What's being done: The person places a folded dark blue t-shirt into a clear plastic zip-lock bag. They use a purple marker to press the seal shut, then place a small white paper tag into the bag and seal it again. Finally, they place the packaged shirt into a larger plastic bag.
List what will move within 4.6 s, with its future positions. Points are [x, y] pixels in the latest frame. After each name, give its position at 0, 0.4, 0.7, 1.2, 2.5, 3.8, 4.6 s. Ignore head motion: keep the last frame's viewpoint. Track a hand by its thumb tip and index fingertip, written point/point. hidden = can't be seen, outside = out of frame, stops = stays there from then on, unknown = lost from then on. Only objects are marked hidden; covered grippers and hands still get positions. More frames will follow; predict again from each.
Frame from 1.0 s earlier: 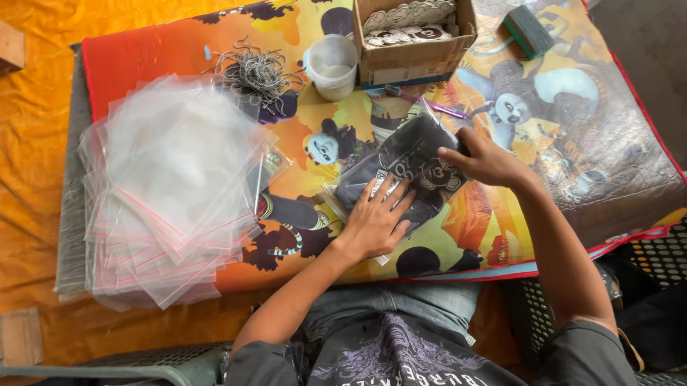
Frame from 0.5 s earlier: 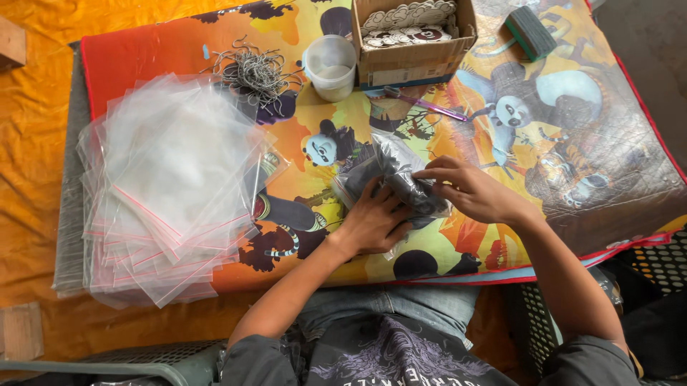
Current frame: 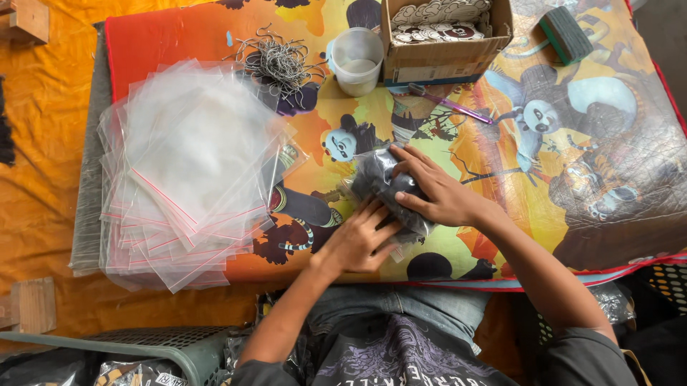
dark folded t-shirt in clear zip-lock bag: [388, 190] [386, 197] [386, 194] [387, 195] [390, 211] [400, 215] [402, 205]
left hand: [400, 245]/[405, 223] [388, 186]/[390, 144] [385, 197]/[387, 151] [382, 193]/[386, 152] [372, 217]/[376, 203] [379, 222]/[380, 212] [387, 221]/[366, 200]
right hand: [394, 199]/[390, 178] [372, 209]/[372, 166] [373, 212]/[370, 167] [371, 217]/[374, 171] [375, 202]/[380, 176] [353, 182]/[359, 184] [416, 228]/[436, 197]

